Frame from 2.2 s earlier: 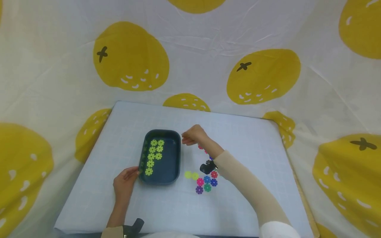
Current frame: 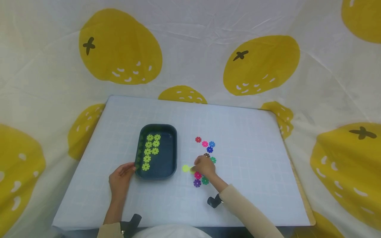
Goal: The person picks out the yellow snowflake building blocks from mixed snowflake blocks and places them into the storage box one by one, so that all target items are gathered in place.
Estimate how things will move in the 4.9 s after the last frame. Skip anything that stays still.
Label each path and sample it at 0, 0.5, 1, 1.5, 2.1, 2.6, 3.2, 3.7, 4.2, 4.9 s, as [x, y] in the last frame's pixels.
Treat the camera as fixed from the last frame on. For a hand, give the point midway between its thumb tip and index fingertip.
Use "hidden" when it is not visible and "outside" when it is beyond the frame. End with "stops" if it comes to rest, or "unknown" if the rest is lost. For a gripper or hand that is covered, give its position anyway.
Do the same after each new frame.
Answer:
yellow snowflake block: [193, 170] [192, 169] [193, 169] [195, 166] [199, 163] [202, 158] [205, 145] [204, 131] [194, 120] [172, 120]
right hand: [193, 169] [191, 170] [191, 170] [193, 168] [198, 161] [202, 156] [206, 143] [204, 129] [193, 118] [171, 116]

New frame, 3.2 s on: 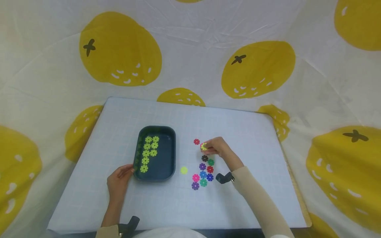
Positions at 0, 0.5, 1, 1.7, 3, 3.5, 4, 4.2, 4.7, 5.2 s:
yellow snowflake block: [204, 147] [203, 133] [193, 121] [171, 121] [152, 149] [152, 154] [153, 155] stops
right hand: [204, 145] [202, 131] [191, 119] [170, 118] [150, 147] [151, 152] [152, 153] stops

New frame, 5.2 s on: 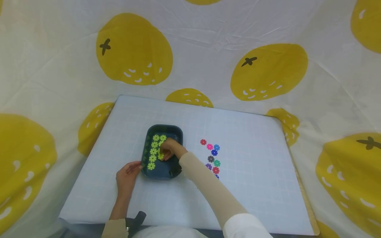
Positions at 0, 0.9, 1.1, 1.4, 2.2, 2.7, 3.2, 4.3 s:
right hand: [160, 154] [160, 153] [162, 151] [162, 144] [192, 137] [198, 151] [196, 160] [189, 169]

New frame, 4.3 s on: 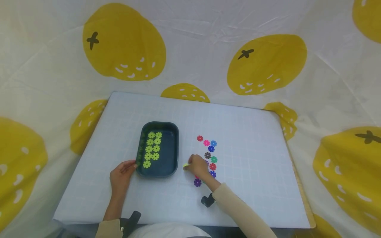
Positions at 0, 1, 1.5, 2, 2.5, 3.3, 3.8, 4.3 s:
yellow snowflake block: [186, 165] [191, 165] [195, 158] [199, 151] [200, 131] [168, 122] [151, 133] [148, 144]
right hand: [186, 167] [189, 164] [195, 158] [200, 149] [199, 128] [166, 120] [149, 130] [145, 143]

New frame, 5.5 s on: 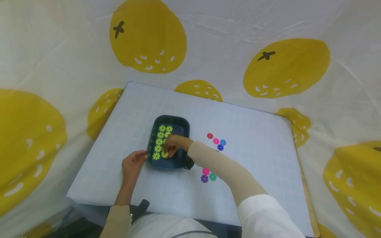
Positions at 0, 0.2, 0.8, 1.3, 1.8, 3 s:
right hand: [162, 153] [163, 153] [165, 153] [166, 150] [170, 137] [219, 141]

